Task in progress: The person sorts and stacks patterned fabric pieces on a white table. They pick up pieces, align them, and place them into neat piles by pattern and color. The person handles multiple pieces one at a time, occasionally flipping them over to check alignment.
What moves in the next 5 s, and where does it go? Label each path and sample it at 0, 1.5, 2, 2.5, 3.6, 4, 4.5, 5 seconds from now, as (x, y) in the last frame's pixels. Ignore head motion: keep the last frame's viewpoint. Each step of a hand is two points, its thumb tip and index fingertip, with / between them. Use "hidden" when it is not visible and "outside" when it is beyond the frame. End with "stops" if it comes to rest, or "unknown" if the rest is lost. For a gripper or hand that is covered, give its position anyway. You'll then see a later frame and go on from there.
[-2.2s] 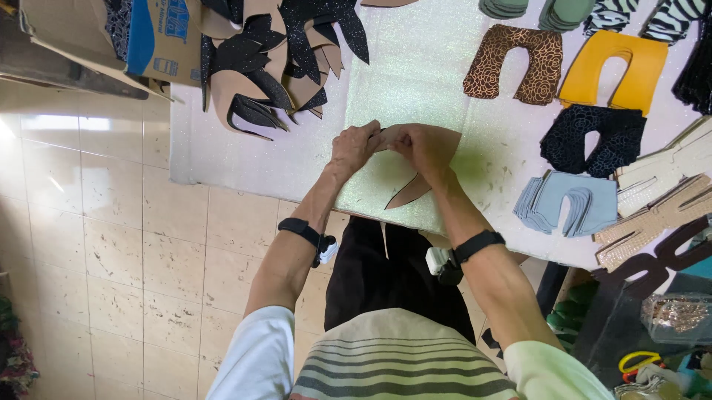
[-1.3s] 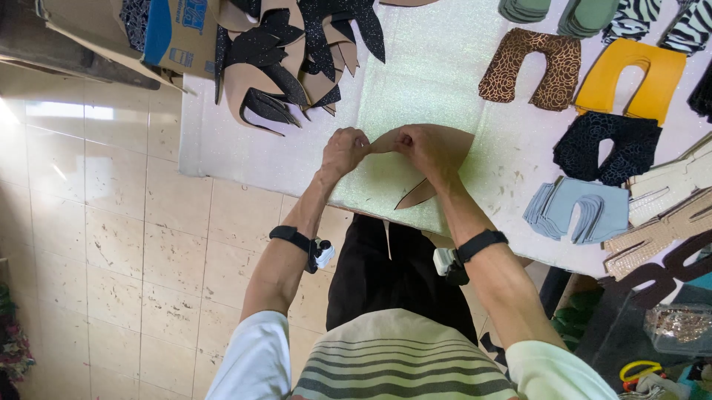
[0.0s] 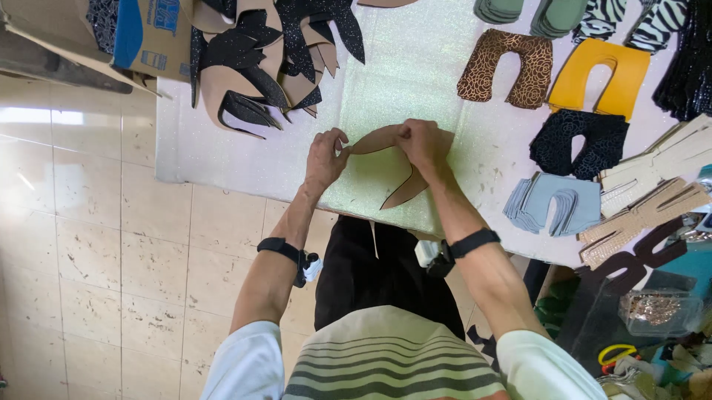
black glitter fabric piece with tan backing: (428, 142) (375, 112) (385, 115) (383, 115) (394, 98) (389, 103) (393, 101) (388, 106)
left hand: (348, 150)/(343, 142) (383, 177)/(372, 167) (365, 150)/(374, 119) (363, 148)/(373, 119) (354, 154)/(374, 119) (380, 138)/(403, 119) (382, 137)/(405, 117) (368, 149)/(374, 113)
right hand: (394, 137)/(399, 135) (428, 159)/(453, 132) (388, 155)/(398, 120) (418, 145)/(441, 118) (410, 161)/(418, 133) (404, 137)/(409, 130) (421, 174)/(425, 173) (401, 136)/(406, 139)

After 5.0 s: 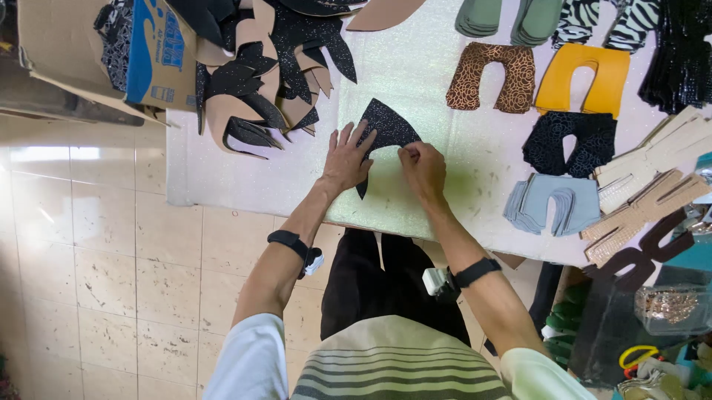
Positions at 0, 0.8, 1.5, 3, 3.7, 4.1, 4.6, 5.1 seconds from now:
black glitter fabric piece with tan backing: (386, 123) (382, 131) (377, 133) (385, 141) (393, 135) (397, 123) (395, 130) (401, 27)
black glitter fabric piece with tan backing: (386, 12) (386, 12) (386, 12) (386, 12) (386, 12) (386, 12) outside outside
left hand: (370, 164)/(374, 131) (356, 212)/(370, 143) (363, 211)/(364, 155) (363, 174)/(354, 164) (360, 158)/(359, 147) (357, 106)/(358, 96) (362, 42)/(363, 10) outside/(324, 14)
right hand: (400, 150)/(404, 153) (362, 199)/(380, 193) (379, 170)/(395, 153) (399, 171)/(418, 146) (417, 158)/(422, 152) (421, 148)/(425, 143) (416, 153)/(421, 146) (405, 54)/(432, 32)

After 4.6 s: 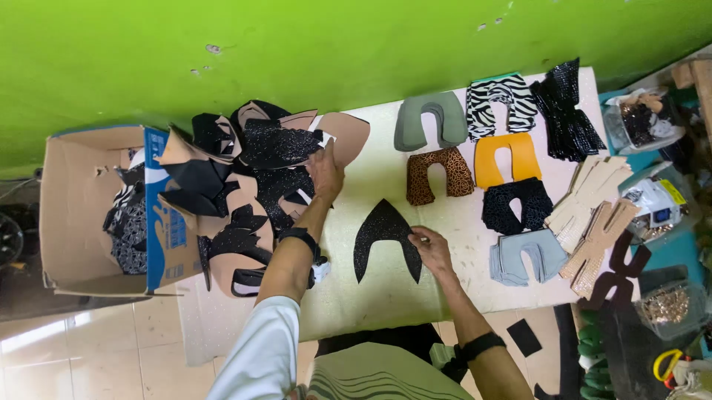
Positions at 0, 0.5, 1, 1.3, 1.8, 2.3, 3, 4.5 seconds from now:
black glitter fabric piece with tan backing: (385, 221) (372, 157) (378, 161) stops
black glitter fabric piece with tan backing: (346, 134) (310, 149) (363, 257) (385, 266) (397, 281) (392, 281) (387, 279) (369, 293)
left hand: (338, 164)/(331, 141) (298, 161)/(311, 170) (352, 251)/(359, 259) (371, 269)/(367, 253) (390, 277)/(387, 269) (397, 284)/(385, 272) (367, 278)/(354, 251) (371, 299)/(378, 278)
right hand: (410, 237)/(412, 229) (382, 180)/(396, 157) (380, 240)/(373, 229) (396, 246)/(388, 241) (398, 262)/(388, 261) (395, 270)/(386, 270) (402, 270)/(406, 249) (388, 298)/(389, 294)

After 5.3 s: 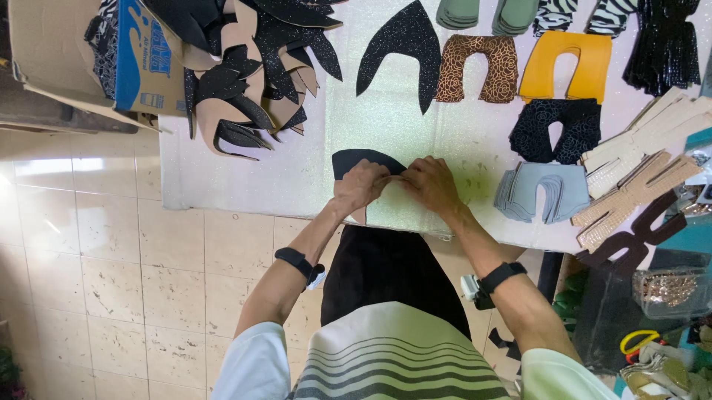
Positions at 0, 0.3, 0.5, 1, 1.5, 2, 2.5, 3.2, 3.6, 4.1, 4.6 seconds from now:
black glitter fabric piece with tan backing: (356, 166) (360, 165) (360, 166) (360, 169) (359, 170) (359, 169) (380, 156) (378, 158) (377, 154) (377, 156) (408, 147)
left hand: (391, 180)/(387, 175) (390, 169)/(388, 163) (389, 169)/(388, 161) (386, 169)/(382, 161) (384, 169)/(377, 161) (383, 168)/(377, 159) (396, 173)/(396, 149) (380, 152)/(375, 151) (379, 147)/(371, 146) (381, 151)/(375, 151) (403, 168)/(393, 140)
right hand: (400, 184)/(403, 177) (401, 175)/(412, 174) (405, 174)/(414, 174) (402, 182)/(421, 178) (400, 177)/(401, 171) (392, 180)/(395, 171) (403, 178)/(409, 176) (394, 177)/(404, 175) (389, 175)/(398, 173) (385, 172)/(394, 170) (404, 168)/(411, 168)

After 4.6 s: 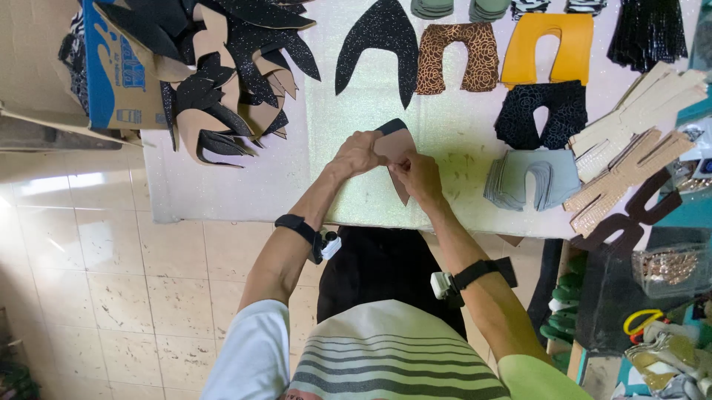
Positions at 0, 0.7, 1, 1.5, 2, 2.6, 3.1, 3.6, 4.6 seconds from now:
black glitter fabric piece with tan backing: (394, 143) (397, 143) (392, 143) (388, 143) (387, 145) (384, 149) (387, 153) stops
left hand: (390, 165)/(379, 136) (387, 150)/(383, 138) (384, 162)/(373, 142) (364, 169)/(353, 159) (354, 173)/(347, 158) (345, 179)/(338, 164) (345, 183)/(337, 175) (354, 198)/(358, 184) (354, 196)/(365, 174)
right hand: (390, 165)/(398, 164) (392, 162)/(401, 165) (388, 160)/(396, 163) (387, 159)/(397, 161) (376, 166)/(390, 164) (368, 172)/(378, 167) (364, 176)/(370, 172) (362, 191)/(361, 178) (382, 168)/(398, 128)

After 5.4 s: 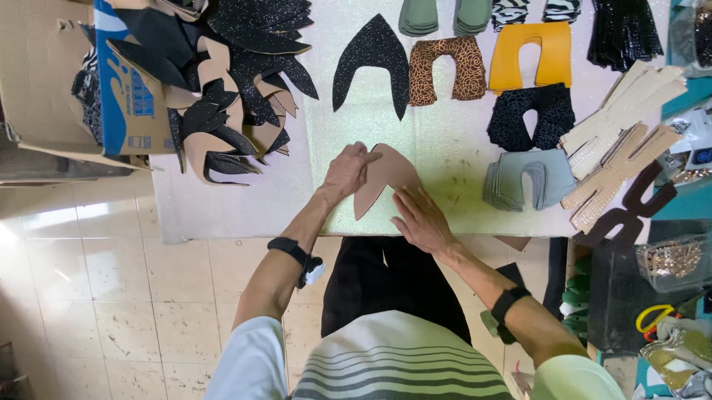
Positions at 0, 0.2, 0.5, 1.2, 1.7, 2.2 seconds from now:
black glitter fabric piece with tan backing: (386, 168) (385, 170) (387, 171) (389, 169) (384, 171) (366, 177)
left hand: (362, 166)/(379, 155) (367, 172)/(384, 158) (364, 175)/(385, 158) (354, 182)/(384, 154) (366, 187)/(376, 160) (366, 177)/(375, 177)
right hand: (392, 222)/(397, 194) (366, 217)/(379, 177) (349, 271)/(351, 230) (403, 214)/(414, 176) (405, 192)/(426, 167) (364, 197)/(369, 191)

